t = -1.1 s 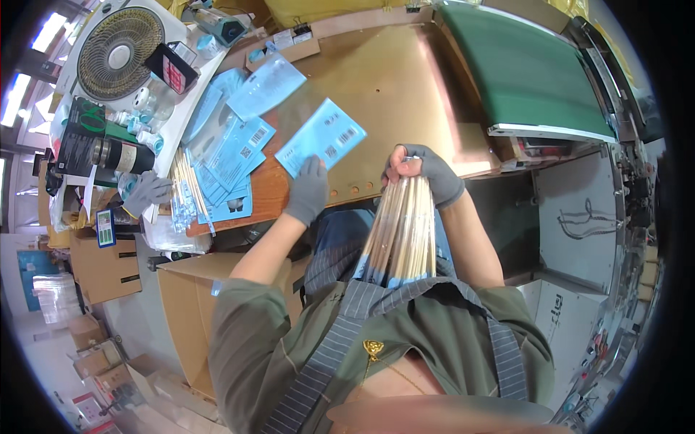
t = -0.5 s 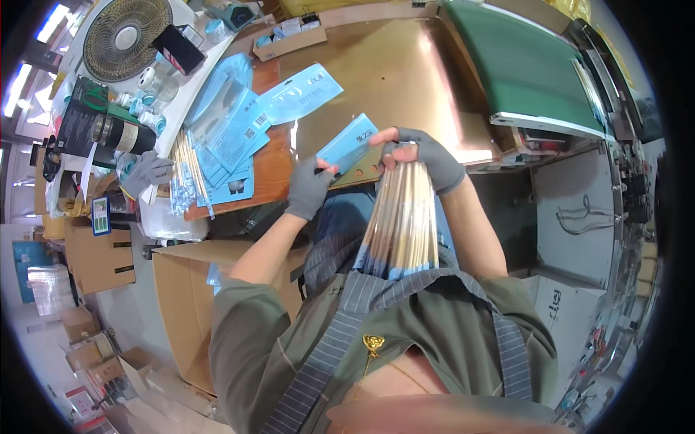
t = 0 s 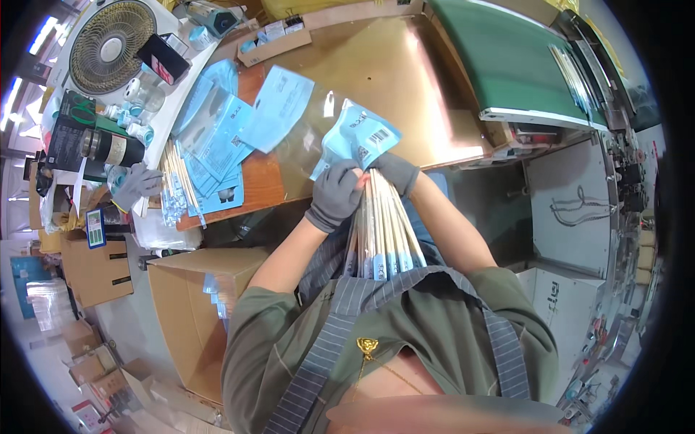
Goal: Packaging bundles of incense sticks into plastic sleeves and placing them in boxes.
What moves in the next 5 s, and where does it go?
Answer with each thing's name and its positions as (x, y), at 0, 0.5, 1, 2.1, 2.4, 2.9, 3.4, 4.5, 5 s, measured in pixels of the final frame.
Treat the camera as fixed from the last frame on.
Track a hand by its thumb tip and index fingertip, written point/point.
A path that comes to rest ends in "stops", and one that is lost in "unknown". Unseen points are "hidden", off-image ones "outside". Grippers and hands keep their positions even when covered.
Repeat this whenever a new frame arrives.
blue and clear plastic sleeve: (323, 126) (342, 183) (323, 88) (238, 345) hidden hidden hidden hidden hidden
bundle of wrapped sticks: (381, 222) (373, 222) (339, 97) (233, 343) hidden hidden hidden hidden hidden
small bunch of wrapped sticks: hidden hidden hidden hidden hidden (433, 84) (398, 60) hidden hidden
left hand: (365, 177)/(358, 175) (360, 245)/(359, 243) (262, 94)/(255, 101) (234, 361)/(225, 367) (188, 231)/(189, 226) (384, 109)/(367, 90) (386, 78)/(367, 72) (440, 98)/(426, 84) (457, 131)/(447, 118)
right hand: (359, 172)/(348, 155) (403, 229)/(409, 212) (373, 29)/(371, 27) (246, 244)/(202, 207) (329, 225)/(306, 198) (451, 177)/(466, 155) (379, 106)/(387, 97) (405, 154)/(424, 125) (453, 235)/(491, 239)

